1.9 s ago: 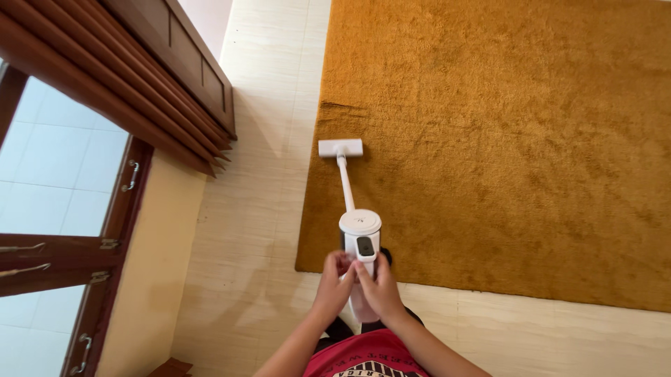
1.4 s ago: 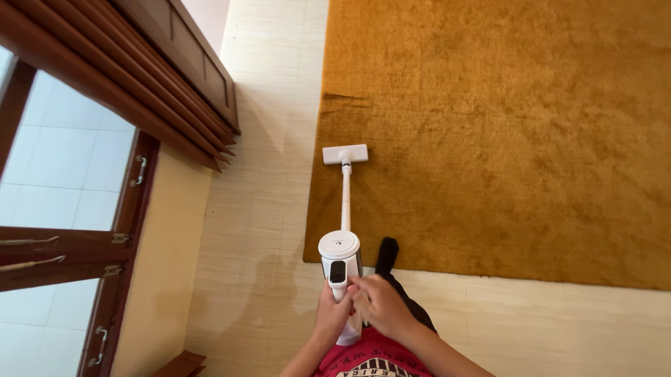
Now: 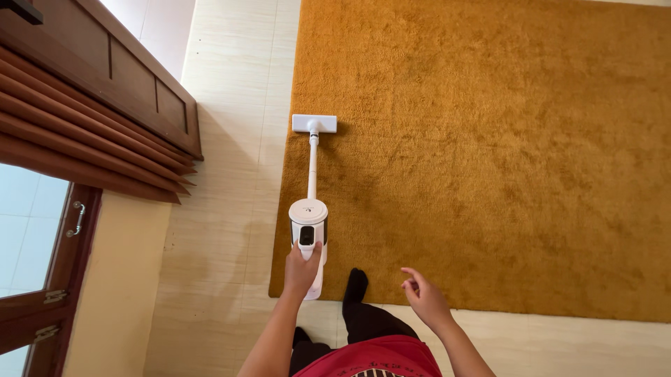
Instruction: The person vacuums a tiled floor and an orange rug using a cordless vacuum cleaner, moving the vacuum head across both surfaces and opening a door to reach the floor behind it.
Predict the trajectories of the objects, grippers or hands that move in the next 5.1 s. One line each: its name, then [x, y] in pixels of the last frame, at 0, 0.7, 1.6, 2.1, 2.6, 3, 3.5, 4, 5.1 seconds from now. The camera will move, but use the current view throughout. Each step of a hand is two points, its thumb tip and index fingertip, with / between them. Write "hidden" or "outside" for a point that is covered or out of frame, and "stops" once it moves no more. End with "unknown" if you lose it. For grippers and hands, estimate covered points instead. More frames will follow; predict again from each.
white cordless stick vacuum cleaner: [308, 212] [253, 359] [286, 244] [293, 255] [245, 371] [238, 376] [312, 231] [330, 221] [289, 342]
left hand: [319, 244]/[314, 243] outside [294, 277]/[290, 279] [302, 288]/[301, 287] outside outside [325, 263]/[316, 265] [343, 253]/[336, 250] outside
right hand: [405, 286]/[404, 271] outside/[349, 372] [389, 352]/[389, 335] [399, 332]/[402, 315] outside/[354, 360] outside/[354, 366] [434, 325]/[431, 309] [455, 262]/[451, 250] [379, 279]/[373, 267]

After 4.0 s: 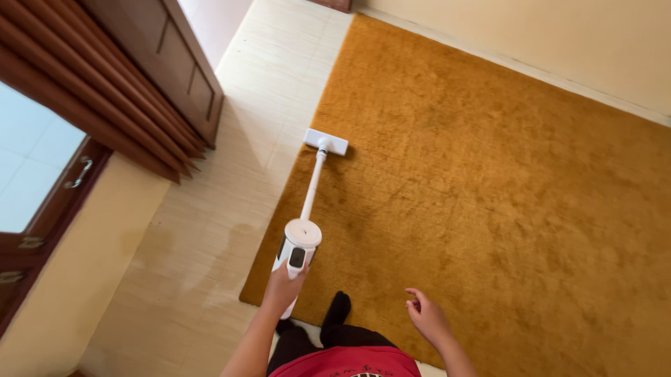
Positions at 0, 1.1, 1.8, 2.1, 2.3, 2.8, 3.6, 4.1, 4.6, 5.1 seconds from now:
white cordless stick vacuum cleaner: [303, 234] [232, 328] [314, 239] [324, 278] [327, 318] outside outside [466, 313] [528, 303] [496, 297]
left hand: [306, 264]/[302, 262] [227, 376]/[226, 372] [326, 270]/[318, 267] [333, 316]/[325, 312] [337, 360]/[332, 357] outside outside [521, 316]/[506, 311] [589, 314]/[576, 313] outside
right hand: [408, 302]/[408, 291] [334, 299]/[333, 287] [406, 280]/[402, 270] [402, 288]/[397, 277] [400, 297]/[392, 287] [420, 342]/[408, 332] [460, 345]/[447, 334] [554, 326]/[530, 305] [571, 312]/[550, 290] [537, 307]/[533, 287]

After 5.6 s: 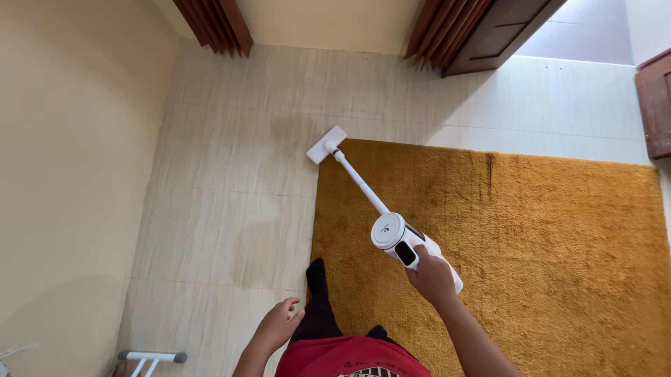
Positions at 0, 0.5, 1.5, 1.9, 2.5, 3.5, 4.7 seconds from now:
white cordless stick vacuum cleaner: [388, 230] [429, 297] [432, 285] [413, 273] [463, 355] [414, 263] outside
left hand: [303, 311]/[297, 302] [326, 333]/[320, 319] [330, 344]/[322, 331] [323, 338]/[315, 327] [366, 353]/[358, 338] [319, 339]/[311, 328] [395, 338]/[389, 322]
right hand: [408, 263]/[416, 253] [458, 339]/[461, 318] [439, 324]/[451, 317] [436, 310]/[439, 294] outside [426, 300]/[432, 291] outside

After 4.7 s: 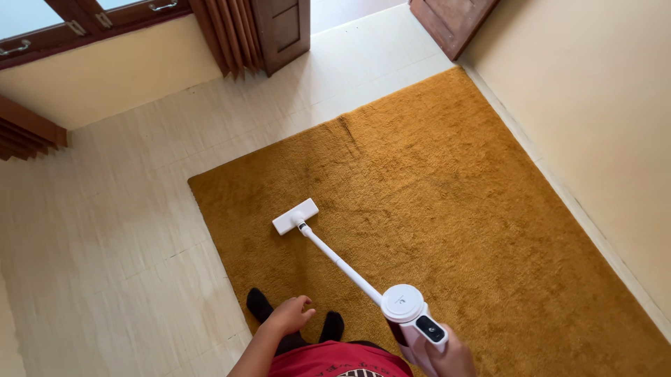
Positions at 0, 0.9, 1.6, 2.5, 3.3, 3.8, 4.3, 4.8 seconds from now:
white cordless stick vacuum cleaner: [403, 303] [330, 229] [401, 289] [339, 224] [408, 246] [478, 266] [429, 226] [422, 238]
left hand: [315, 311]/[308, 301] [255, 308]/[250, 304] [316, 311]/[310, 303] [266, 318]/[260, 314] [344, 317]/[334, 313] [384, 315]/[372, 310] [381, 324]/[370, 322] [344, 319]/[334, 315]
right hand: [427, 337]/[431, 328] [355, 256]/[354, 240] [413, 325]/[420, 322] [349, 252]/[361, 253] [435, 270]/[439, 260] [499, 293]/[503, 285] [445, 251]/[449, 254] [440, 264]/[443, 255]

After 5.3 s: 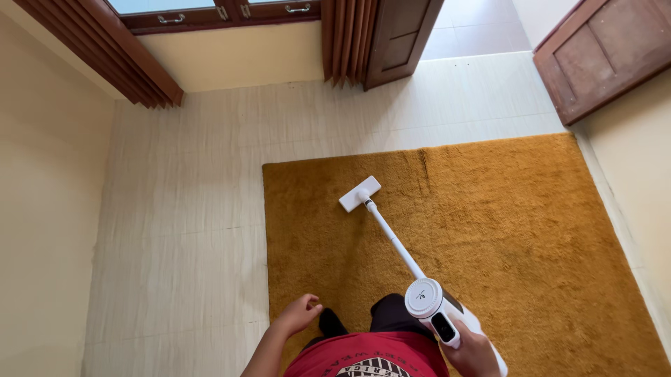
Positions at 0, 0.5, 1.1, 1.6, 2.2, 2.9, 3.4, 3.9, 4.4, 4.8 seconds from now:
white cordless stick vacuum cleaner: [424, 297] [441, 231] [395, 178] [429, 220] [481, 311] [417, 257] [379, 270] [350, 299] [361, 240] [371, 189]
left hand: [321, 307]/[315, 299] [348, 284]/[340, 282] [387, 262]/[377, 264] [391, 283]/[380, 281] [380, 337]/[372, 328] [440, 288]/[437, 287] [402, 305]/[401, 305] [363, 338]/[355, 332] [373, 269]/[366, 271] [386, 213]/[380, 218]
right hand: [442, 335]/[446, 316] [474, 252]/[474, 243] [427, 190]/[425, 183] [467, 233]/[458, 219] [508, 344]/[513, 336] [434, 303]/[439, 290] [421, 329]/[410, 308] [439, 326]/[432, 311] [451, 290]/[443, 280] [470, 239]/[464, 231]

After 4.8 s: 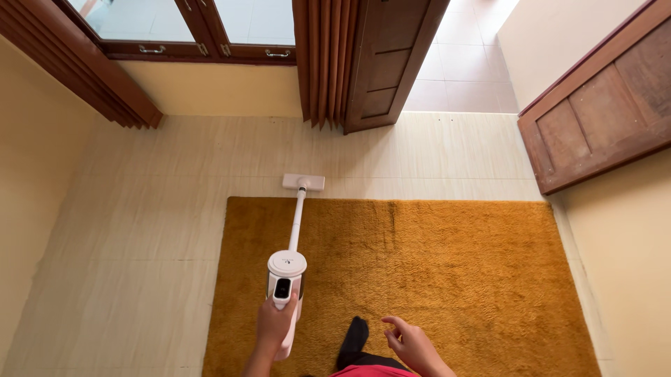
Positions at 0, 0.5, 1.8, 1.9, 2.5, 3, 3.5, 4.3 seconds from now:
white cordless stick vacuum cleaner: [286, 264] [293, 222] [291, 127] [296, 121] [316, 111] [314, 115] [310, 114] [326, 108]
dark brown wooden door with black handle: [393, 58] [393, 58] [393, 58] [393, 58] outside outside outside outside
left hand: [295, 294]/[292, 296] [301, 247]/[301, 251] [297, 146]/[294, 158] [302, 139]/[300, 151] [327, 127]/[325, 136] [324, 131]/[323, 141] [318, 131]/[314, 138] [333, 124]/[331, 132]
right hand: [384, 333]/[383, 321] [383, 295]/[381, 286] [352, 134]/[355, 128] [363, 107]/[368, 99] outside outside outside [492, 5]/[500, 22]

